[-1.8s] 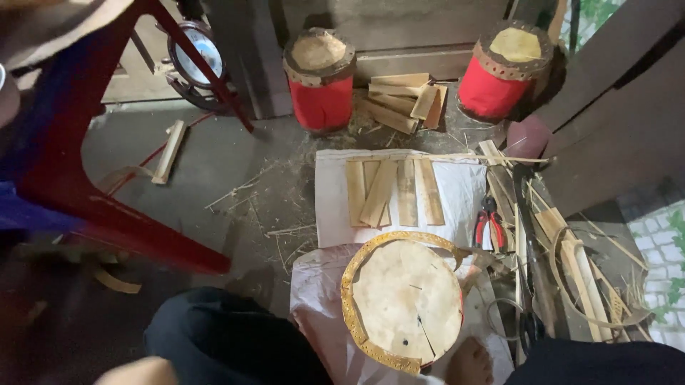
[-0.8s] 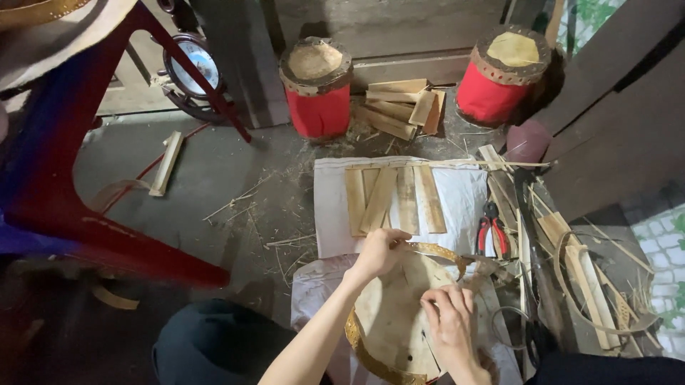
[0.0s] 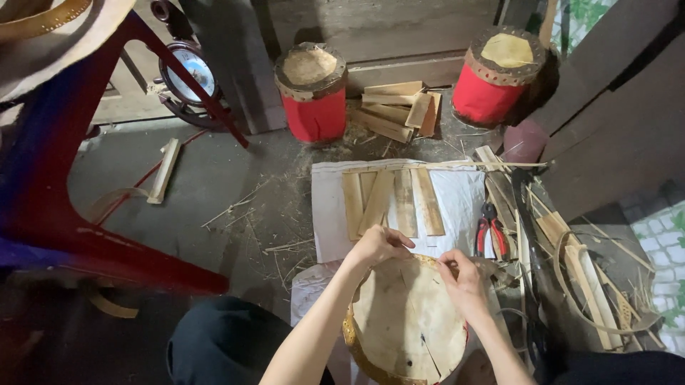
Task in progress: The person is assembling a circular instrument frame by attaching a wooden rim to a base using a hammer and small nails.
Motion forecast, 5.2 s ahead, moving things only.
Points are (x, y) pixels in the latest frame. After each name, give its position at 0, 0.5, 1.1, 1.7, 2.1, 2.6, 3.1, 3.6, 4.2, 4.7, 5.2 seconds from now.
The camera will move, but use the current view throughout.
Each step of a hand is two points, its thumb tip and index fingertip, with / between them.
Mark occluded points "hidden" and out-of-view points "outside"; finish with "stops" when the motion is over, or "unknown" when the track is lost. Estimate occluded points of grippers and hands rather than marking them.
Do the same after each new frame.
golden perforated rim strip: (349, 319) (349, 311) (347, 302) (346, 302) (351, 323) (349, 320) (350, 317) (351, 294) (350, 294) (349, 317) (350, 326)
left hand: (411, 257)/(412, 250) (406, 255)/(401, 255) (395, 253)/(395, 253) (399, 256)/(398, 255) (416, 256)/(411, 257) (414, 261)/(410, 256) (416, 261)/(416, 258) (409, 261)/(412, 255) (408, 258)/(408, 256) (420, 261)/(416, 259) (420, 264)/(414, 261)
right hand: (439, 265)/(439, 266) (437, 263)/(440, 261) (439, 262)/(441, 263) (439, 264)/(440, 263) (439, 265)/(439, 264) (444, 273)/(439, 260) (448, 280)/(441, 261) (440, 266)/(440, 263) stops

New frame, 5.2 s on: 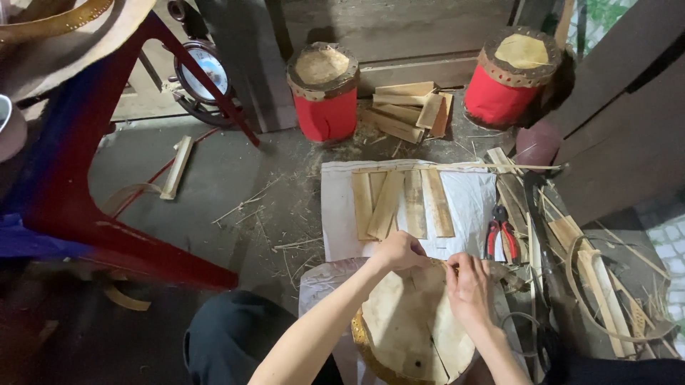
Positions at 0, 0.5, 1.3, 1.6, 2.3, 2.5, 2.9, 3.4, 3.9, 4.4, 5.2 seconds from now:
golden perforated rim strip: (359, 325) (358, 320) (357, 320) (356, 318) (356, 319) (356, 318) (356, 318) (355, 315) (357, 305) (356, 304) (358, 294)
right hand: (449, 266)/(450, 266) (455, 265)/(450, 263) (438, 270)/(436, 247) (442, 273)/(440, 252) (441, 273)/(434, 246) (446, 269)/(437, 251) (449, 267)/(441, 267) (448, 266)/(442, 271) (449, 256)/(445, 263) (441, 253)/(441, 262) (455, 256)/(448, 266)

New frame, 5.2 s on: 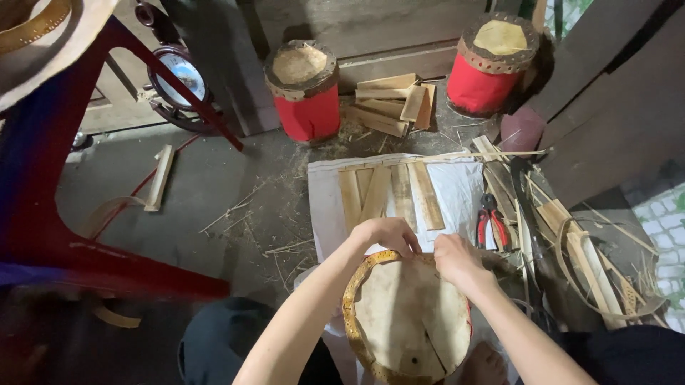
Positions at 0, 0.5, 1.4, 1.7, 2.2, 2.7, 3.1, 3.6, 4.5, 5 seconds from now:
left hand: (412, 257)/(421, 252) (413, 255)/(421, 249) (393, 253)/(398, 246) (401, 251)/(404, 245) (414, 255)/(411, 251) (413, 254)/(408, 253) (412, 254)/(408, 253) (410, 228)/(412, 231) (413, 257)/(408, 256) (412, 258)/(412, 253)
right hand: (444, 248)/(439, 259) (442, 258)/(441, 264) (442, 256)/(435, 265) (440, 254)/(433, 264) (440, 253)/(431, 259) (437, 276)/(422, 262) (435, 282)/(423, 263) (437, 296)/(423, 270) (429, 277)/(425, 257) (432, 256)/(422, 253)

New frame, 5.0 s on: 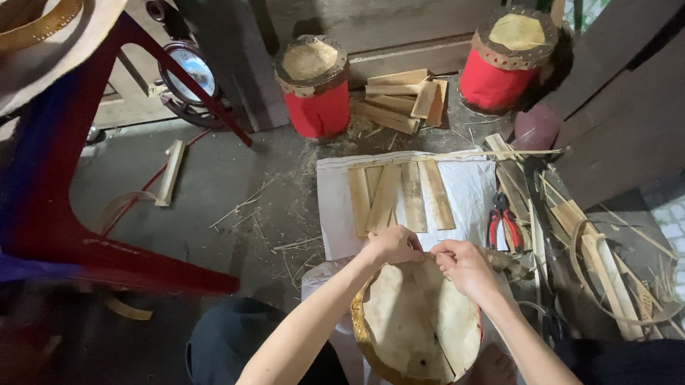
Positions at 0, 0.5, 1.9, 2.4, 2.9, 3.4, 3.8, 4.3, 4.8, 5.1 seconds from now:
right hand: (442, 257)/(431, 254) (436, 260)/(432, 267) (433, 257)/(435, 264) (434, 257)/(433, 267) (426, 261)/(421, 258) (452, 286)/(430, 260) (449, 292)/(428, 267) (449, 300)/(427, 270) (458, 303)/(433, 264) (458, 303)/(432, 266)

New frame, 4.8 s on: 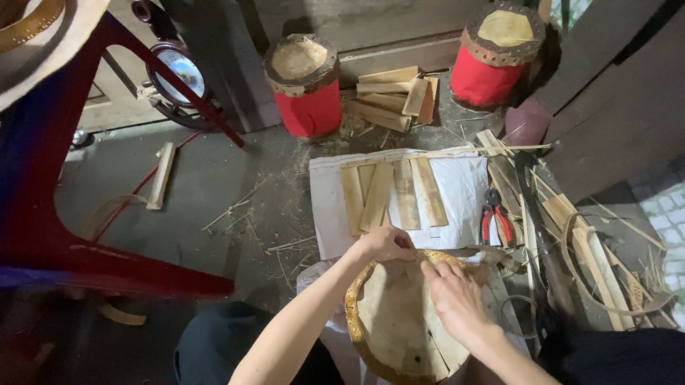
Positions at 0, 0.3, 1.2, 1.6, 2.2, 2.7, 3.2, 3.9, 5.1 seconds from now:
golden perforated rim strip: (352, 293) (352, 296) (351, 290) (351, 292) (351, 292) (351, 292) (352, 292) (353, 299) (358, 331)
left hand: (417, 258)/(411, 253) (418, 256)/(418, 250) (412, 237)/(416, 237) (405, 252)/(405, 249) (395, 243)/(400, 248) (390, 252)/(393, 248) (353, 231)/(364, 230) (370, 258)/(383, 251) (413, 257)/(409, 257)
right hand: (452, 298)/(426, 260) (452, 298)/(426, 263) (444, 298)/(427, 257) (441, 297)/(427, 256) (438, 296)/(426, 256) (440, 301)/(428, 257) (437, 300)/(428, 258) (437, 304)/(428, 258) (448, 288)/(429, 259)

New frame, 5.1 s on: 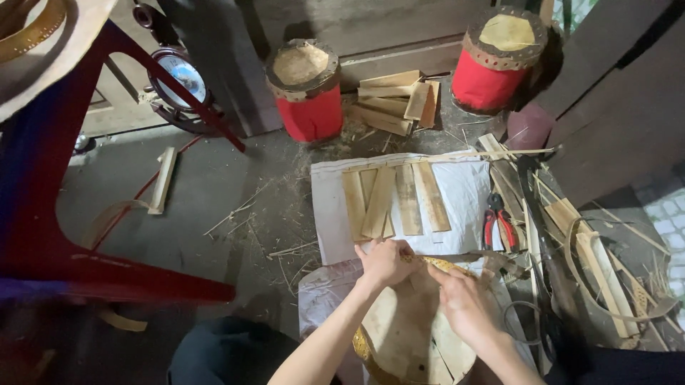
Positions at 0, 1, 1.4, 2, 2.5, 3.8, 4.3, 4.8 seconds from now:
golden perforated rim strip: (361, 338) (360, 336) (358, 331) (358, 330) (356, 333) (361, 336) (357, 301) (356, 300)
right hand: (451, 294)/(431, 265) (454, 303)/(432, 267) (450, 292)/(435, 271) (457, 301)/(433, 274) (430, 261)/(425, 266) stops

